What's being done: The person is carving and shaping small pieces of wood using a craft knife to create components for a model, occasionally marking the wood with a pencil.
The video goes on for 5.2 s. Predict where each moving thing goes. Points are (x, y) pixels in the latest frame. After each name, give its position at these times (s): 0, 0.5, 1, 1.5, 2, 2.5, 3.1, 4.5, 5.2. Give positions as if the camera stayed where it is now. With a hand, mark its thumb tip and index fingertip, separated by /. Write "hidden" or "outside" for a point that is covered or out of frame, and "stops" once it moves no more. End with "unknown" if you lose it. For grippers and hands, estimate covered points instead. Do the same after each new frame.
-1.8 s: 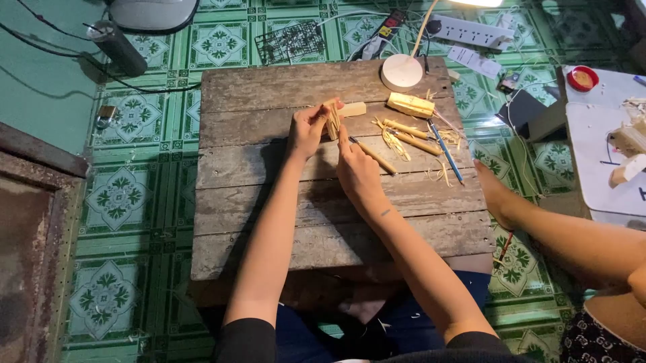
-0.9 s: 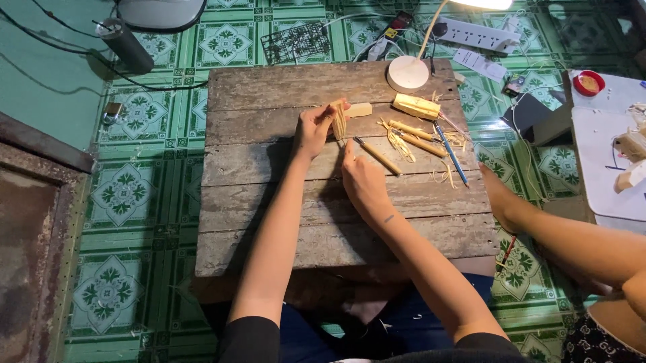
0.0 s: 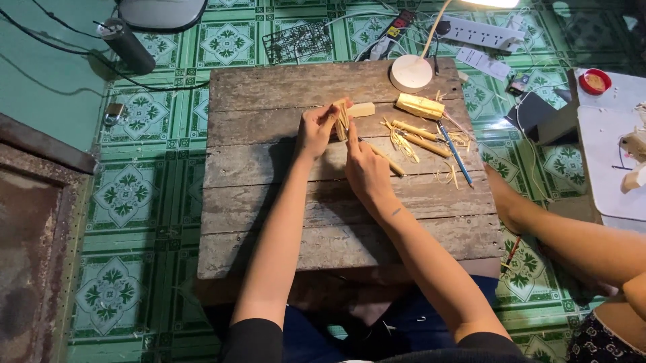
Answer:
wooden-handled carving knife: (348, 123) (346, 125) (347, 137) (346, 144) (353, 125) (349, 118) (349, 130) (351, 118) (346, 120)
left hand: (348, 102)/(348, 120) (349, 99)/(348, 117) (343, 97)/(350, 105) (345, 99)/(350, 102) (345, 98)/(350, 106) (339, 104)/(341, 118) (340, 103)/(345, 109) (339, 102)/(344, 104) (343, 98)/(351, 101)
right hand: (350, 144)/(350, 120) (354, 151)/(348, 123) (354, 158)/(348, 128) (356, 166)/(353, 139) (359, 146)/(358, 122) (354, 140)/(350, 113) (356, 151)/(352, 126) (355, 137)/(357, 110) (354, 147)/(348, 117)

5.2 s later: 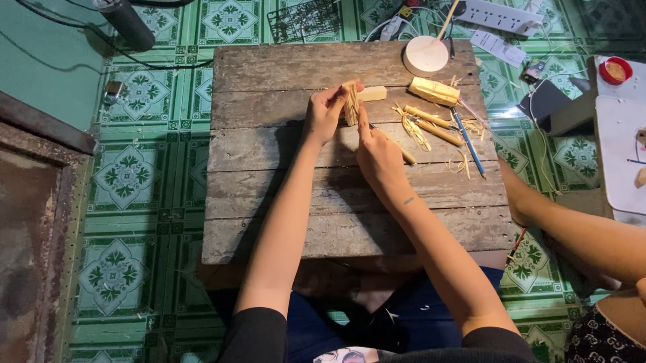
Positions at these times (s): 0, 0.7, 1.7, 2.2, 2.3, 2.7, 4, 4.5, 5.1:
wooden-handled carving knife: (357, 109) (356, 129) (357, 116) (355, 130) (356, 131) (361, 120) (356, 132) (361, 110) (356, 107)
right hand: (364, 138)/(360, 106) (365, 154)/(363, 121) (360, 134)/(360, 110) (365, 150)/(362, 124) (366, 154)/(364, 127) (364, 140)/(365, 114) (367, 154)/(363, 126) (366, 133)/(366, 105) (361, 128)/(362, 99)

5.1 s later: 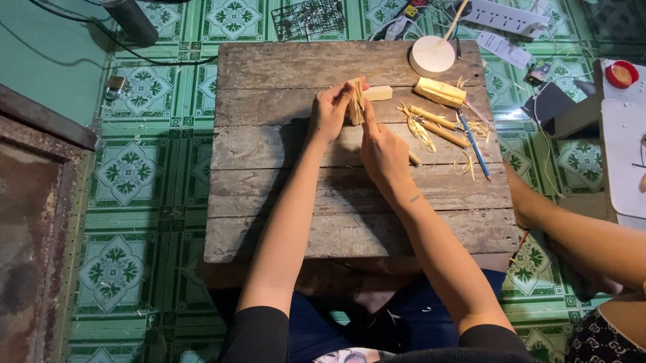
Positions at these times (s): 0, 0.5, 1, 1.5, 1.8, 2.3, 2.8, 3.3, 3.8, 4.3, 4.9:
wooden-handled carving knife: (362, 105) (361, 106) (360, 115) (359, 124) (359, 130) (361, 114) (361, 115) (361, 115) (360, 115) (359, 118) (359, 128)
right hand: (367, 127)/(368, 97) (364, 129)/(364, 102) (365, 133)/(365, 110) (367, 142)/(364, 114) (369, 151)/(366, 128) (363, 133)/(364, 110) (363, 132)/(369, 107) (364, 133)/(369, 107) (365, 135)/(367, 106) (367, 139)/(367, 109) (369, 146)/(368, 117)

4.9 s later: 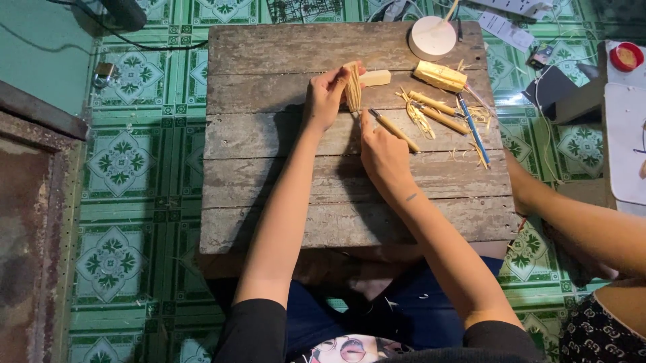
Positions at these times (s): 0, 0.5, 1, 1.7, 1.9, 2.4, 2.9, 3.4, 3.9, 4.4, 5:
wooden-handled carving knife: (358, 117) (368, 98) (363, 95) (362, 118) (368, 105) (360, 95) (357, 116) (364, 95) (359, 103) (357, 117) (365, 88)
right hand: (369, 136)/(367, 106) (374, 120)/(378, 91) (371, 121)/(372, 86) (373, 139)/(371, 114) (373, 126)/(373, 98) (363, 116)/(365, 88) (365, 137)/(362, 107) (366, 118)/(367, 89) (365, 123)/(364, 95) (365, 140)/(362, 111) (373, 104)/(370, 79)

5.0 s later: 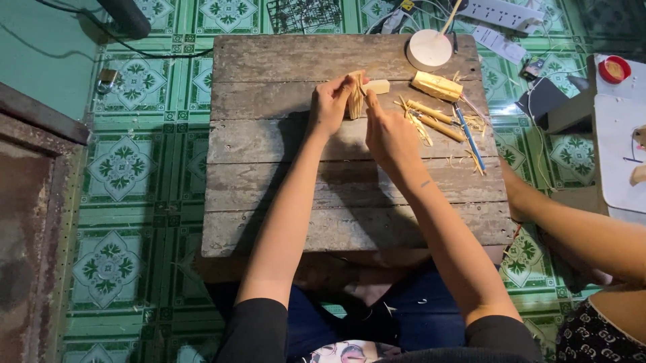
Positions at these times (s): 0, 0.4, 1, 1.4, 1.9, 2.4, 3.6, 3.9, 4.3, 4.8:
grooved carved wood piece: (355, 97) (350, 95) (353, 97) (351, 95) (350, 96) (351, 96) (349, 96) (349, 94) (348, 96) (343, 88)
wooden-handled carving knife: (365, 95) (359, 107) (360, 97) (359, 103) (355, 125) (357, 100) (357, 96) (357, 108) (364, 123) (381, 88)
left hand: (354, 77)/(358, 76) (358, 75)/(362, 73) (352, 77)/(356, 74) (358, 75)/(366, 78) (357, 77)/(362, 76) (350, 78)/(354, 77) (352, 74)/(359, 76) (353, 73)/(359, 77) (345, 75)/(353, 70) (328, 66)/(334, 57)
right hand: (372, 110)/(369, 87) (365, 129)/(365, 104) (367, 119)/(365, 91) (363, 125)/(361, 96) (363, 142)/(365, 128) (368, 131)/(365, 94) (362, 117)/(360, 88) (366, 133)/(359, 102) (372, 138)/(369, 123) (369, 97)/(369, 103)

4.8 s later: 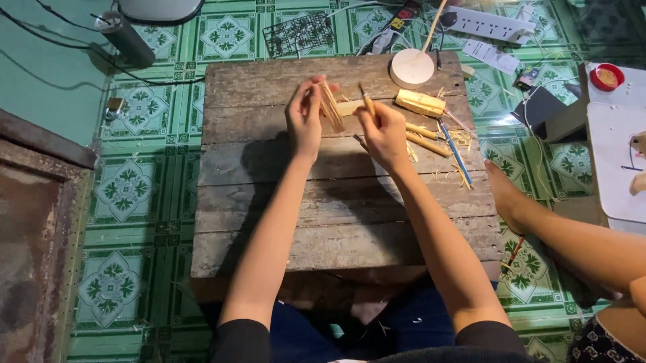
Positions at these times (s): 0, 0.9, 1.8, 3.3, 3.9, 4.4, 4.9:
grooved carved wood piece: (330, 106) (353, 109) (345, 142) (330, 131) stops
wooden-handled carving knife: (368, 104) (390, 107) (374, 103) (348, 133) (344, 139) stops
left hand: (314, 85)/(320, 76) (327, 100)/(328, 96) (349, 151)/(348, 147) (349, 133)/(347, 134) (352, 135)/(342, 148) (352, 134)/(343, 145) (355, 133)/(342, 153)
right hand: (357, 113)/(358, 118) (381, 108)/(372, 102) (379, 105)/(369, 114) (355, 139)/(351, 136) (349, 147)/(355, 154) (352, 147)/(356, 156) (348, 147)/(357, 159)

